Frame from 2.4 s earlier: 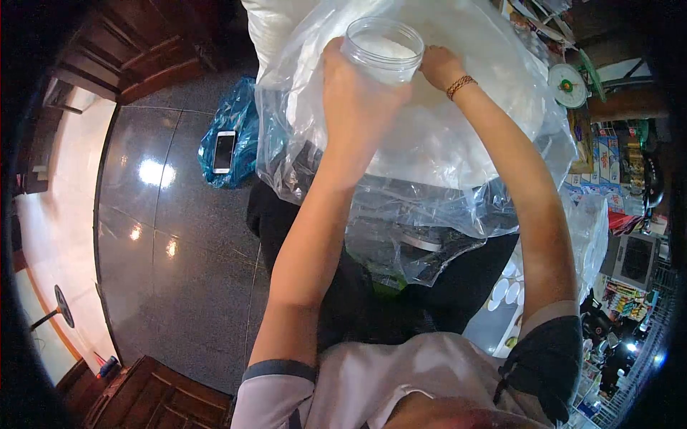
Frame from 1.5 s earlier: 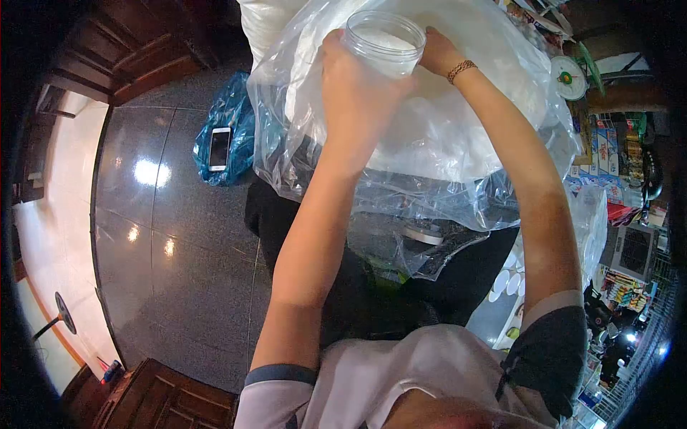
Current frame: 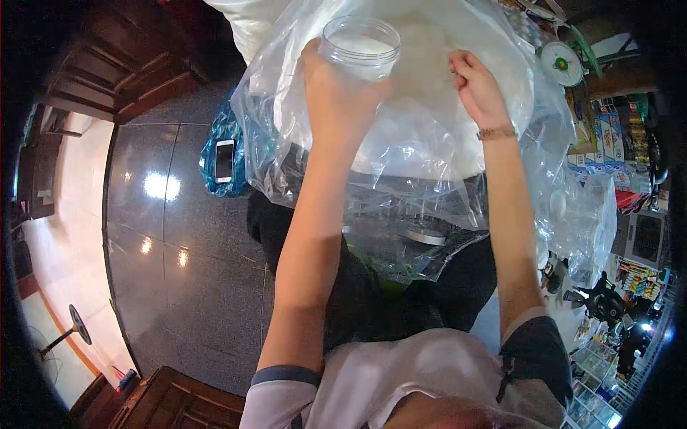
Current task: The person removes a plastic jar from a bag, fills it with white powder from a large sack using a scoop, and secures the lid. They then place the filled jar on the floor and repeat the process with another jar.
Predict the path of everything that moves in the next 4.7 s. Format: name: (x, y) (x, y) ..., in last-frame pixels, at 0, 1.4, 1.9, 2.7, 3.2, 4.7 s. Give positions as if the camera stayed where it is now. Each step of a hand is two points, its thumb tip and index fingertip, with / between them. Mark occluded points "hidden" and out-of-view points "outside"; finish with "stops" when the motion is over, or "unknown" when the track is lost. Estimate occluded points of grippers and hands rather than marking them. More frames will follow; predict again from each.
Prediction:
clear plastic jar of white powder: (359, 59) (402, 73) (403, 68) (402, 71) (405, 68) (446, 78)
translucent plastic scoop cup: (432, 64) (476, 33) (486, 35) (473, 32) (475, 33) (496, 49)
left hand: (395, 82)/(320, 42) (421, 104)/(363, 46) (420, 99)/(365, 41) (420, 102)/(364, 41) (421, 99)/(364, 39) (481, 117)/outside
right hand: (454, 58)/(448, 57) (491, 64)/(489, 55) (498, 75)/(499, 64) (491, 77)/(491, 67) (490, 80)/(491, 69) (526, 71)/(522, 66)

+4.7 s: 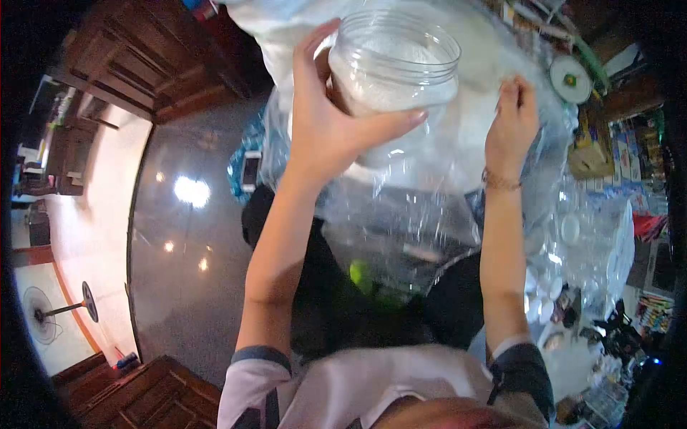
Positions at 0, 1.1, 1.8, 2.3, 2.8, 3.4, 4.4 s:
clear plastic jar of white powder: (392, 86) (401, 97) (400, 99) (406, 103) (410, 106) (407, 95) (395, 82)
translucent plastic scoop cup: (476, 62) (465, 53) (460, 69) (446, 65) (453, 61) (472, 64) (507, 66)
left hand: (425, 115)/(338, 21) (414, 127)/(367, 71) (418, 130)/(368, 77) (422, 135)/(375, 77) (425, 137)/(379, 79) (422, 129)/(371, 72) (422, 111)/(355, 59)
right hand: (505, 79)/(504, 75) (495, 92)/(498, 85) (475, 121)/(471, 109) (462, 123)/(454, 109) (464, 113)/(456, 101) (482, 113)/(474, 99) (538, 95)/(538, 89)

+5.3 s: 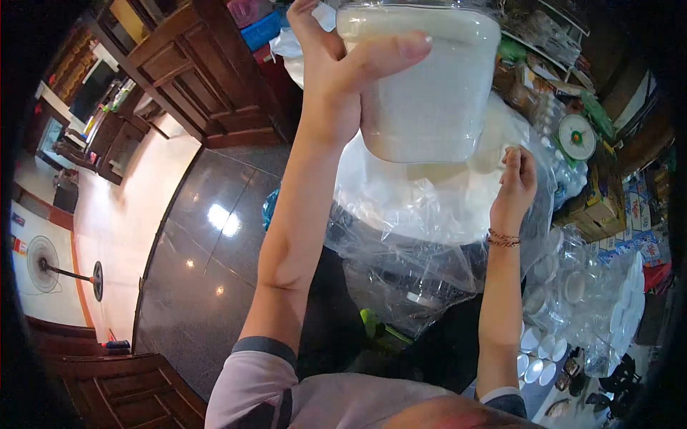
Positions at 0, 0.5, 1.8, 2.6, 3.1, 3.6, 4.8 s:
clear plastic jar of white powder: (421, 86) (386, 140) (440, 198) (432, 271) (441, 192) (486, 277) (476, 372)
white screw lid: hidden hidden (485, 192) (472, 230) (455, 170) (521, 273) (483, 375)
left hand: (426, 73)/outside (421, 160)/(347, 99) (446, 230)/(413, 167) (423, 262)/(425, 155) (444, 227)/(421, 170) (468, 308)/(495, 260) (450, 299)/(461, 284)
right hand: (513, 151)/(507, 146) (450, 172)/(451, 157) (499, 172)/(501, 156) (455, 267)/(418, 193) (421, 186)/(440, 158) (507, 304)/(548, 274) (487, 377)/(483, 393)

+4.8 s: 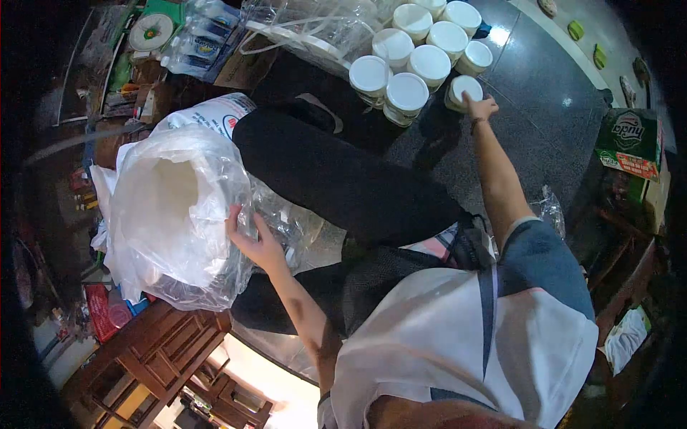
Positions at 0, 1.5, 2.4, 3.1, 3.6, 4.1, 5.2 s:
clear plastic jar of white powder: (462, 98) (457, 80) (462, 80) stops
white screw lid: (466, 90) (460, 70) (467, 73) stops
left hand: (256, 215)/(236, 209) (247, 210)/(230, 203) (241, 209)/(225, 202) (198, 218)/(188, 212) (237, 202)/(221, 197) (236, 206)/(223, 200) (240, 205)/(230, 199)
right hand: (461, 91)/(486, 97) (467, 44)/(454, 50) (486, 23)/(477, 34) (462, 72)/(455, 80) (483, 42)/(477, 45) (443, 71)/(423, 68) (415, 96)/(404, 100)

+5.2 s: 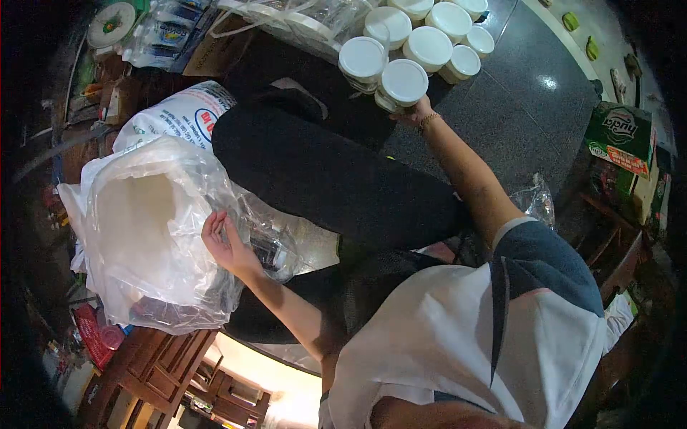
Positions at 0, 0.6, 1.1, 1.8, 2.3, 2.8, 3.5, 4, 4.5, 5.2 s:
empty clear plastic jar: hidden hidden hidden hidden hidden hidden (256, 236) (256, 236) (270, 215) (148, 287)
white screw lid: hidden hidden hidden hidden hidden hidden (270, 245) (270, 245) (212, 253) (114, 265)
left hand: (227, 220)/(213, 213) (226, 222)/(214, 214) (227, 221)/(215, 214) (204, 251)/(193, 245) (214, 243)/(201, 236) (218, 247)/(204, 242) (159, 302)/(150, 290) (201, 285)/(222, 283) (217, 264)/(215, 256) (167, 335)/(141, 292)
right hand: (409, 82)/(396, 85) (405, 87)/(389, 85) (412, 88)/(388, 92) (472, 64)/(470, 71) (465, 65)/(466, 67) (485, 46)/(483, 48) (268, 45)/(258, 30) (246, 255)/(244, 247) (296, 225)/(262, 232) (119, 271)/(122, 281)

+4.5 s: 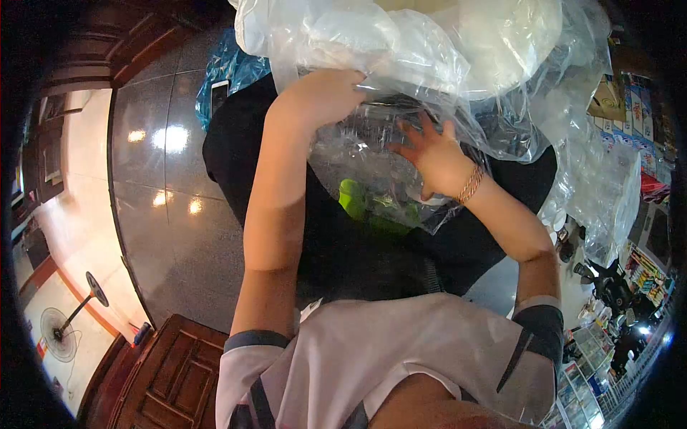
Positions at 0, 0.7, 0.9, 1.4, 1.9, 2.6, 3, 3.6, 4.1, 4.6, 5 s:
empty clear plastic jar: (413, 152) (507, 61) (455, 18) (467, 15) (400, 33) outside outside outside outside outside outside
white screw lid: (485, 160) (594, 89) (525, 4) (529, 41) (482, 76) hidden hidden hidden hidden hidden hidden
left hand: (370, 101)/(354, 84) (418, 65)/outside (461, 46)/outside (465, 30)/outside outside outside outside outside outside outside outside
right hand: (427, 194)/(394, 146) (588, 88)/(538, 19) (542, 41)/(490, 2) (535, 41)/outside (477, 125)/(486, 111) (598, 145)/(606, 170) (606, 154)/(610, 161) outside outside outside outside

